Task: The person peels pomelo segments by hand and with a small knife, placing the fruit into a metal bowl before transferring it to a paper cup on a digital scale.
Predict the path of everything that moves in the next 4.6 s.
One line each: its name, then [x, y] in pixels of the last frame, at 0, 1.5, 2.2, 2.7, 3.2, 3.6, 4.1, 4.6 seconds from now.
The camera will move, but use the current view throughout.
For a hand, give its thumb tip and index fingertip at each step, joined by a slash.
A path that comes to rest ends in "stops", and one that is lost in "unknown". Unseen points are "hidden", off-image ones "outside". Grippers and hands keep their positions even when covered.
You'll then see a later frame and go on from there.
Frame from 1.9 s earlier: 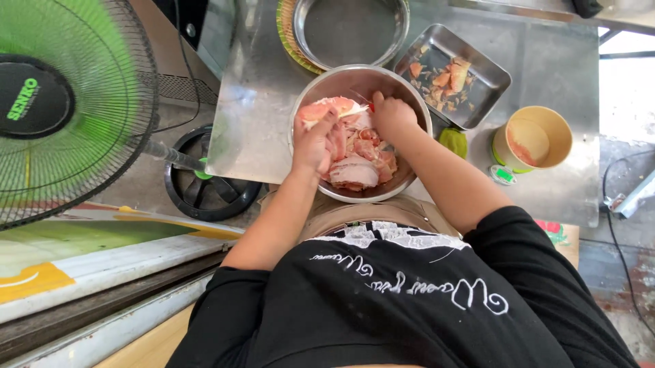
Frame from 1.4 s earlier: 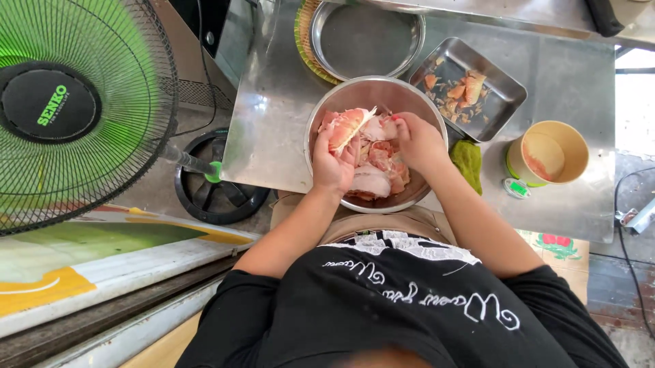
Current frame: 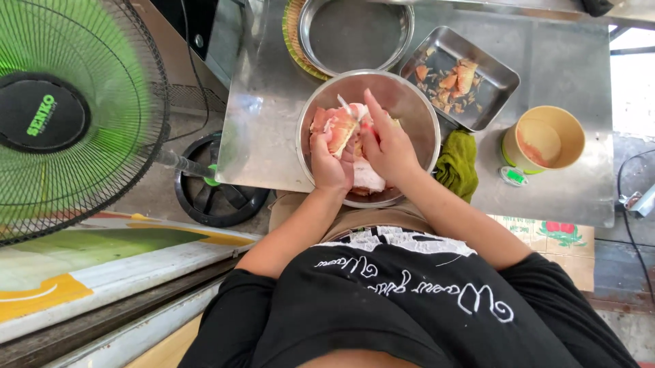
small red-handled knife: [353, 116] hidden hidden hidden [384, 146] [379, 134] [370, 115] [370, 115]
pink pomelo segment: [339, 133] [339, 130] [339, 137] [347, 155] [348, 137] [361, 118] [357, 126] [356, 128]
left hand: [326, 134]/[328, 111] [305, 115]/[338, 108] [303, 105]/[333, 119] [319, 102]/[362, 132] [316, 93]/[356, 110] [337, 107]/[356, 106] [353, 131]/[351, 109] [350, 137]/[357, 122]
right hand: [368, 136]/[371, 98] [385, 132]/[377, 124] [388, 151]/[376, 133] [389, 131]/[383, 115] [386, 137]/[391, 131] [370, 145]/[365, 112] [365, 150]/[363, 116] [365, 155]/[371, 119]

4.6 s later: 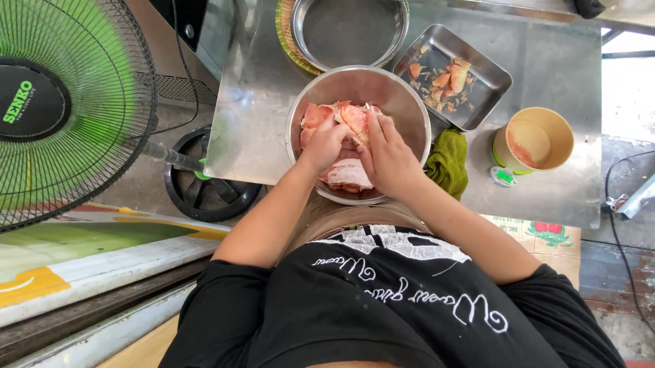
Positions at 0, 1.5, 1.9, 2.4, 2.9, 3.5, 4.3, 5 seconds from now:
pink pomelo segment: [355, 122] [358, 125] [359, 130] [365, 129] [354, 134] [359, 132] [366, 124] [376, 96]
pink pomelo segment with membrane: hidden hidden hidden hidden hidden hidden [354, 122] [349, 105]
left hand: [349, 130]/[357, 115] [358, 137]/[351, 116] [364, 138]/[360, 119] [362, 141]/[365, 115] [360, 152]/[364, 122] [368, 150]/[373, 136] [365, 148]/[355, 102] [359, 125]/[352, 94]
right hand: [364, 150]/[371, 112] [367, 151]/[365, 111] [373, 158]/[367, 112] [384, 159]/[374, 111] [376, 169]/[365, 116] [378, 159]/[369, 119] [377, 118]/[370, 106] [373, 90]/[370, 91]

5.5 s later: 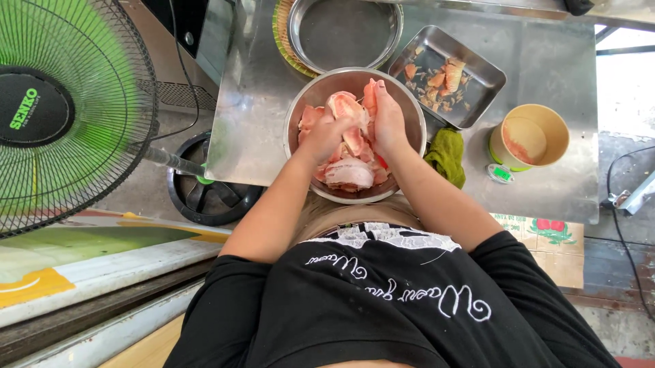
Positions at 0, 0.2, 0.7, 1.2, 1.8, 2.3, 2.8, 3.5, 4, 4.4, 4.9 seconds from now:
pink pomelo segment: [370, 100] [371, 99] [405, 88] [394, 100] [394, 102] [389, 105] [386, 105] [382, 106] [378, 107] [374, 114] [464, 102]
pink pomelo segment with membrane: [346, 110] [347, 108] [355, 123] hidden hidden hidden hidden hidden hidden hidden [339, 154]
left hand: [351, 118]/[353, 108] [364, 114]/[357, 98] [372, 130]/[366, 113] [373, 148]/[362, 125] [374, 136]/[375, 131] [370, 142]/[364, 139] [369, 139]/[367, 138] [366, 140]/[363, 137] [367, 138]/[360, 132] [364, 141]/[361, 137] [330, 143]/[328, 138]
right hand: [382, 85]/[368, 83] [385, 83]/[369, 82] [422, 68]/[404, 80] [403, 70]/[395, 96] [415, 85]/[395, 81] [409, 89]/[388, 85] [407, 87]/[384, 87] [397, 90]/[378, 92] [394, 90]/[375, 93] [384, 97]/[369, 103] [463, 84]/[449, 101]

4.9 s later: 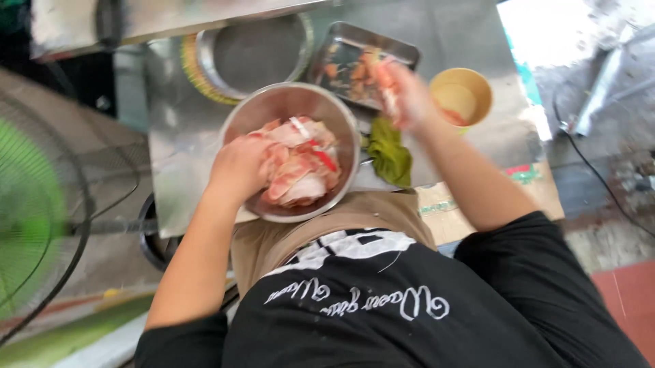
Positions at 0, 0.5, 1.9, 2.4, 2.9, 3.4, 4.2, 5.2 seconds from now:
small red-handled knife: [315, 149] [315, 149] [296, 122] [307, 125] [296, 136] [275, 165] [267, 167] [264, 142]
pink pomelo segment: [386, 87] [451, 106] [428, 110] stops
pink pomelo segment with membrane: [295, 169] [295, 169] [295, 169] [295, 169] [290, 163] [254, 133] [268, 136] [274, 140]
left hand: [274, 158]/[271, 153] [268, 174]/[268, 155] [290, 167]/[272, 147] [267, 153]/[270, 153] [294, 174]/[286, 154] [242, 125]/[256, 118] [254, 129]/[267, 117] [260, 130]/[273, 117]
right hand: [389, 66]/[381, 85] [445, 88]/[455, 103] [315, 147]/[313, 132] [322, 138]/[325, 122] [304, 137]/[300, 132] [292, 166]/[274, 146] [289, 169]/[266, 146] [287, 149]/[262, 124]

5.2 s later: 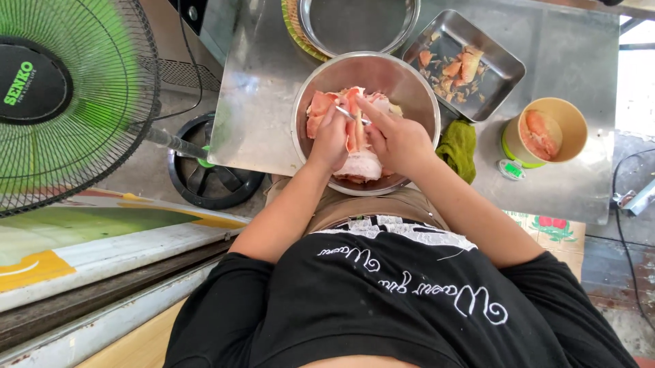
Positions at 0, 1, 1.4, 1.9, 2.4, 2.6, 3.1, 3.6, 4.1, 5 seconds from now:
small red-handled knife: [357, 119] [382, 129] [388, 124] [389, 115] [386, 113] [386, 116] [402, 119] [387, 106] [377, 119] [406, 123]
pink pomelo segment with membrane: [354, 121] [358, 134] [358, 128] [365, 124] [352, 119] [352, 119] [323, 96] [318, 83] [341, 90] [360, 123]
left hand: [341, 107]/[355, 98] [350, 118]/[358, 115] [344, 110]/[354, 106] [355, 116]/[361, 106] [330, 100]/[358, 99] [333, 98]/[362, 103] [329, 74]/[336, 91] [309, 60]/[327, 67] [348, 82]/[360, 80] [370, 137]/[357, 94]
right hand: [369, 132]/[358, 101] [381, 118]/[374, 118] [381, 123]/[371, 133] [373, 122]/[378, 122] [373, 122]/[375, 119] [378, 115]/[373, 115] [380, 116]/[383, 116] [366, 124]/[378, 99] [366, 120]/[366, 116] [386, 136]/[381, 121]

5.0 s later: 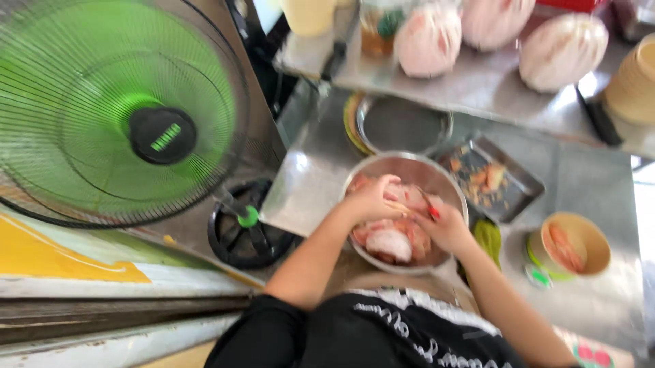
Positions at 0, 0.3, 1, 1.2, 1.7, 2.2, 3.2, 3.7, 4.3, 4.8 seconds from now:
small red-handled knife: [433, 211] [442, 216] [421, 200] [416, 193] [406, 196] [400, 203] [417, 195] [421, 189] [421, 206] hidden
pink pomelo segment with membrane: [395, 202] [408, 194] [397, 184] [397, 177] [393, 177] [391, 183] [399, 184] [397, 194] [384, 197] [392, 190]
left hand: [400, 216]/[393, 180] [403, 212]/[404, 185] [392, 182]/[401, 172] [392, 181]/[398, 167] [395, 184]/[395, 169] [388, 182]/[394, 169] [389, 175]/[401, 179] [388, 175]/[400, 176] [379, 171]/[393, 189] [384, 176]/[396, 184]
right hand: [414, 218]/[412, 206] [418, 213]/[421, 205] [406, 200]/[409, 194] [404, 195]/[407, 189] [403, 200]/[404, 194] [400, 206]/[400, 198] [403, 190]/[403, 187] [406, 194]/[402, 193] [416, 206]/[419, 198] [401, 193]/[404, 189]

